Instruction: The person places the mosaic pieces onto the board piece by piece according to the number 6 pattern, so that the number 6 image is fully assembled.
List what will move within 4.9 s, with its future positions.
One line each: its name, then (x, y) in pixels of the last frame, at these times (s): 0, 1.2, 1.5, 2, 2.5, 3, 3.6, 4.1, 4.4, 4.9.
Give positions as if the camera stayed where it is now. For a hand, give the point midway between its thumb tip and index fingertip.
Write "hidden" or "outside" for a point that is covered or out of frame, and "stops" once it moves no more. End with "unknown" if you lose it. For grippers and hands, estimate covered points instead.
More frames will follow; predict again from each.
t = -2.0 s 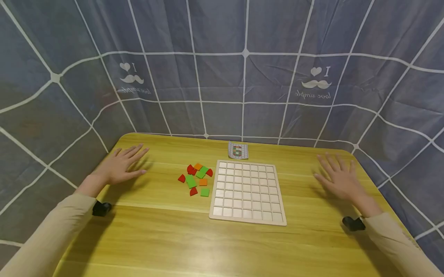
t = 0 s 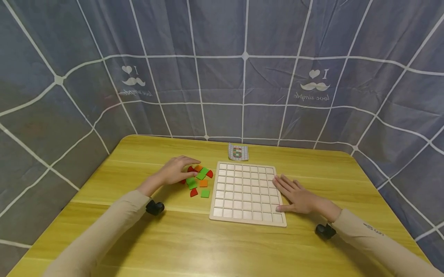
left hand: (196, 168) (208, 173) stops

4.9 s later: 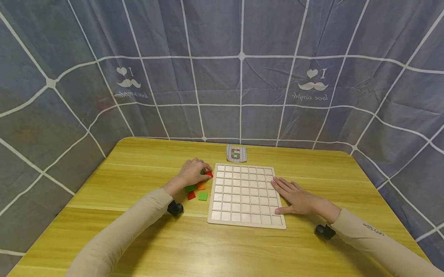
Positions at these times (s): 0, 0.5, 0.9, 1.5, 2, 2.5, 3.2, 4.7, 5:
red quarter-circle mosaic piece: (210, 174) (209, 173) (208, 173) (214, 173) (222, 173) (230, 175) (235, 176) stops
left hand: (209, 175) (209, 175) (208, 175) (214, 175) (221, 176) (229, 177) (234, 178) stops

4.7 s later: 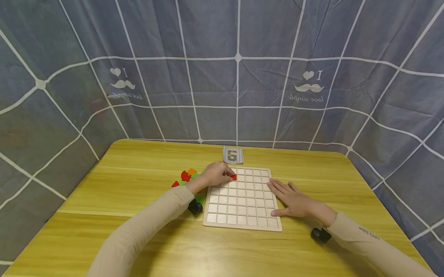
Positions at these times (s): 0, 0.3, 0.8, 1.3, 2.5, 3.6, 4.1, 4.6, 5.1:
left hand: (232, 178) (232, 178) (232, 178) (230, 177) (194, 168) (191, 170) stops

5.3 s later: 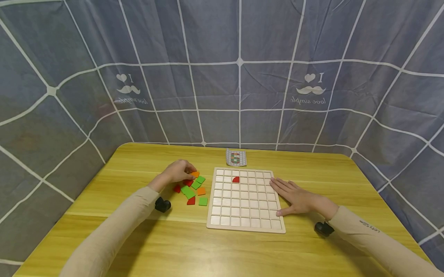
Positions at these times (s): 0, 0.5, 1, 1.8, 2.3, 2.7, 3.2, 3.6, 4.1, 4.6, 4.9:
orange square mosaic piece: (196, 174) (196, 174) (196, 173) (208, 177) (220, 177) (230, 177) (237, 177) (241, 178) stops
left hand: (193, 175) (193, 175) (193, 174) (207, 178) (219, 179) (228, 178) (235, 178) (239, 179) stops

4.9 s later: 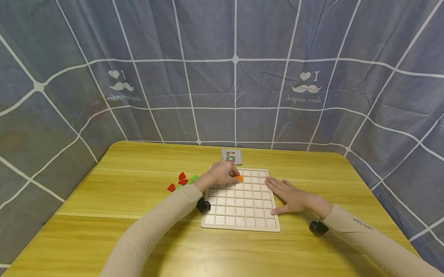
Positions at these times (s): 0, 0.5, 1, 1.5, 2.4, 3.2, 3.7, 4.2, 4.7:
left hand: (238, 180) (238, 180) (235, 179) (222, 173) (184, 171) (182, 175) stops

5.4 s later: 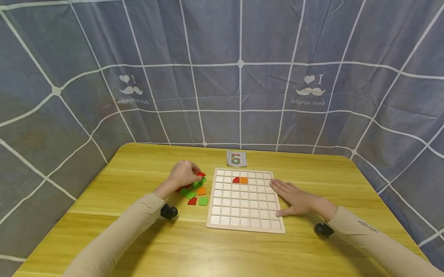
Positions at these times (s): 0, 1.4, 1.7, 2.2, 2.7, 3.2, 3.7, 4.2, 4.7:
red quarter-circle mosaic piece: (201, 175) (242, 178) (245, 179) (250, 180) stops
left hand: (199, 176) (240, 179) (244, 180) (250, 181) (250, 181) (250, 182) (250, 182) (241, 178) (222, 175)

